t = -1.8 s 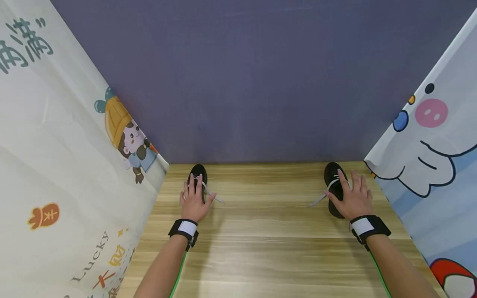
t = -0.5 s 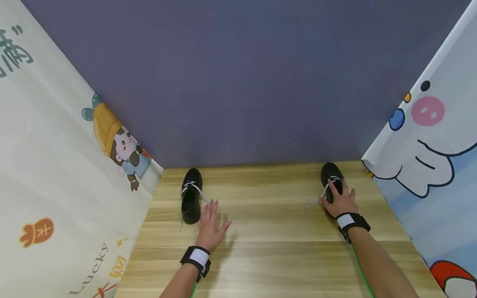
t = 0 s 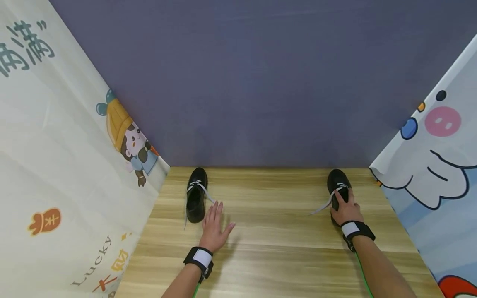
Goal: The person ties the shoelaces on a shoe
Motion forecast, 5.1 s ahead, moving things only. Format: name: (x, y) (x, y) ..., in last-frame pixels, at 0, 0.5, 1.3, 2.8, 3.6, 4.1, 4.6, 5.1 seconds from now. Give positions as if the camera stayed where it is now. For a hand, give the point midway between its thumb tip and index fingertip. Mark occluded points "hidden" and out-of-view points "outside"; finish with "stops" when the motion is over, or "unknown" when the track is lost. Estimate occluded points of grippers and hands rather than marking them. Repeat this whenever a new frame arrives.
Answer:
black leather shoe: (340, 195) (332, 202) (310, 215) (279, 241) (271, 245) (265, 247) stops
white shoelace: (336, 190) (327, 196) (305, 207) (267, 231) (267, 231) (267, 231) (259, 236) (259, 237)
left hand: (229, 215) (230, 214) (238, 215) (283, 234) (270, 240) (262, 241) (259, 241) (261, 249)
right hand: (338, 201) (331, 208) (310, 221) (292, 240) (282, 239) (275, 242) (276, 243) (282, 251)

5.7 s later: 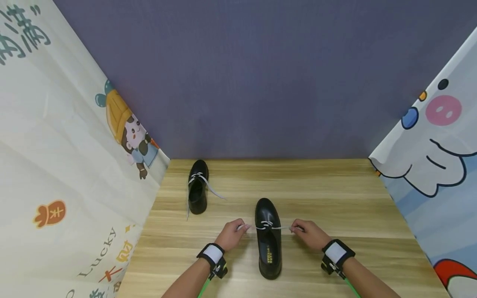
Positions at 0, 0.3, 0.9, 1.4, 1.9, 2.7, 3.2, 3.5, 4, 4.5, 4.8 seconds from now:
left hand: (248, 231) (237, 226) (224, 220) (235, 219) (241, 216) (255, 211) (269, 213) stops
right hand: (294, 232) (304, 230) (314, 225) (306, 223) (302, 219) (288, 216) (273, 218) (271, 218) (271, 216) (276, 215) (275, 222)

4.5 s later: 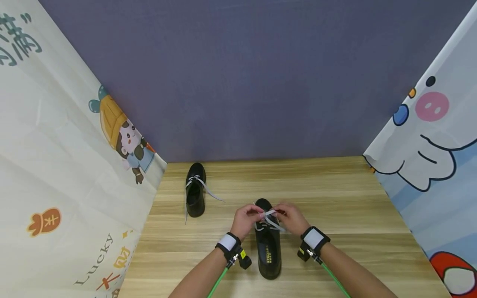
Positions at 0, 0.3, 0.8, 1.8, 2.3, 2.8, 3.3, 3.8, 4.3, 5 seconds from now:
right hand: (274, 215) (273, 222) (274, 225) (273, 232) (273, 230) (275, 236) (279, 234) stops

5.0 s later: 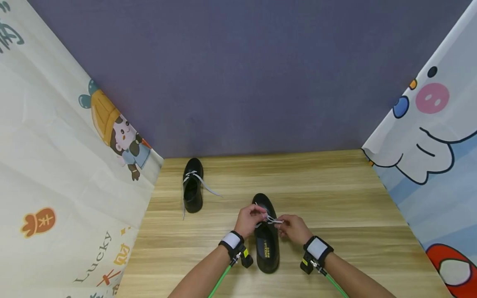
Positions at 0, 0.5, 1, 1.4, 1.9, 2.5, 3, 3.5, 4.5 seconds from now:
left hand: (268, 216) (253, 214) (235, 219) (230, 220) (220, 224) (216, 226) (217, 227) (222, 221) (262, 231)
right hand: (279, 227) (290, 226) (309, 224) (313, 225) (316, 224) (320, 226) (319, 228) (312, 224) (274, 233)

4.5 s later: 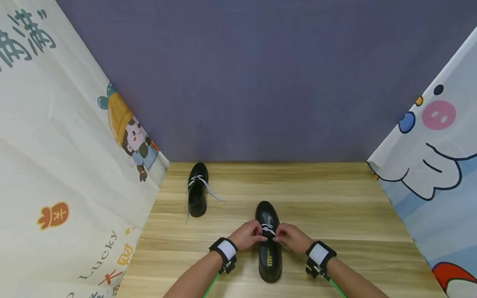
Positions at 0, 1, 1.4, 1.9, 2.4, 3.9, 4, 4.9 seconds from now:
left hand: (266, 238) (262, 234) (257, 234) (252, 235) (251, 225) (266, 220) (266, 220) (271, 218)
right hand: (278, 241) (279, 235) (282, 235) (292, 239) (291, 232) (274, 218) stops

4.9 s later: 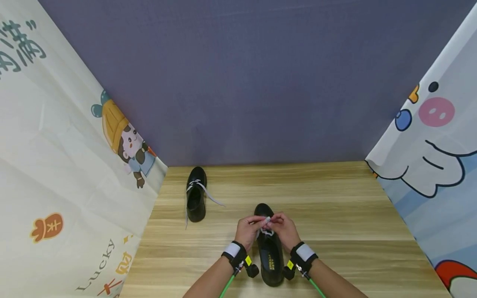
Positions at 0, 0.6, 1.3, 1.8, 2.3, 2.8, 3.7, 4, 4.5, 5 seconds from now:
left hand: (269, 222) (268, 222) (269, 225) (270, 226) (268, 225) (264, 225) (261, 229) stops
right hand: (271, 223) (269, 225) (269, 227) (268, 229) (269, 232) (271, 238) (277, 240) (280, 241) (281, 238) (279, 236)

